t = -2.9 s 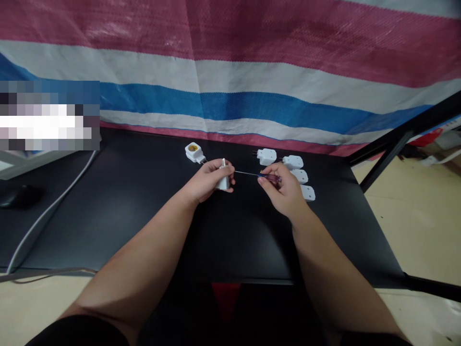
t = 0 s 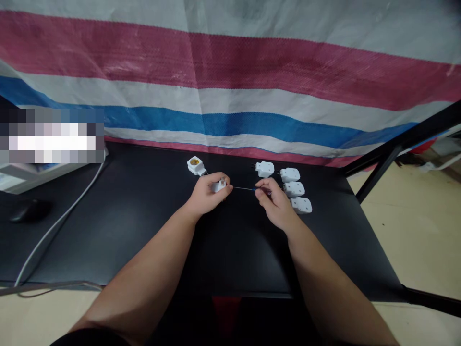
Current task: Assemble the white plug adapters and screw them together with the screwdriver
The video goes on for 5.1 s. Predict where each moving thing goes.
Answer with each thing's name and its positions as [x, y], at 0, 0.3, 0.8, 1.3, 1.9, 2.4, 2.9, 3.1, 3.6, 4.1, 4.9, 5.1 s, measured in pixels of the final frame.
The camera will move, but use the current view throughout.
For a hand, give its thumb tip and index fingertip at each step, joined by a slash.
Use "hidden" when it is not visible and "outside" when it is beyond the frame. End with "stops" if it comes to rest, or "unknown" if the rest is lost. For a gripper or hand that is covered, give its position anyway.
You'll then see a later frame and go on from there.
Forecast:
blue-handled screwdriver: [256, 190] [255, 191] [253, 197] [254, 196] [251, 197] [251, 197] [252, 199] [250, 196] [249, 198] [249, 199] [244, 204] [242, 201]
left hand: [234, 187]/[228, 190] [232, 177]/[227, 182] [227, 172]/[226, 180] [234, 178]/[227, 183] [234, 176]/[226, 181] [234, 178]/[226, 182] [234, 178]/[226, 182] [232, 177]/[225, 181] [225, 169]/[227, 179] [224, 172]/[227, 176] [222, 176]/[225, 177] [223, 170]/[222, 177]
right hand: [253, 192]/[254, 192] [255, 193]/[255, 196] [254, 198]/[252, 200] [254, 192]/[257, 199] [248, 199]/[253, 199] [250, 195]/[254, 203] [253, 191]/[255, 202] [248, 198]/[254, 199] [246, 196]/[255, 204] [245, 199]/[253, 203] [237, 206]/[243, 205] [239, 201]/[245, 203]

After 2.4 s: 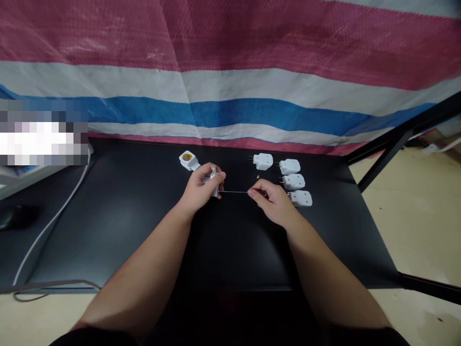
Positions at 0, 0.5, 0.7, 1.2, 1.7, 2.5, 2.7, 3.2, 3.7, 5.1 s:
white plug adapter: [215, 184] [216, 185] [215, 182] [214, 185] [215, 183] [214, 184] [217, 178] [216, 177] [169, 160] hidden
blue-handled screwdriver: [248, 192] [249, 194] [247, 191] [246, 193] [246, 194] [240, 201] [239, 197] [242, 198] [242, 193] [239, 198]
left hand: [229, 174]/[221, 177] [229, 174]/[221, 178] [227, 173]/[220, 177] [218, 164]/[222, 175] [218, 168]/[221, 172] [216, 173]/[220, 173] [217, 165]/[217, 173] [216, 169]/[210, 163] [179, 162]/[172, 154] [198, 167]/[193, 159]
right hand: [247, 190]/[251, 198] [250, 186]/[253, 197] [245, 194]/[251, 194] [243, 192]/[253, 199] [242, 196]/[251, 198] [234, 203]/[240, 201] [235, 198]/[242, 199] [238, 199]/[242, 197] [237, 197]/[241, 194] [236, 201]/[239, 201]

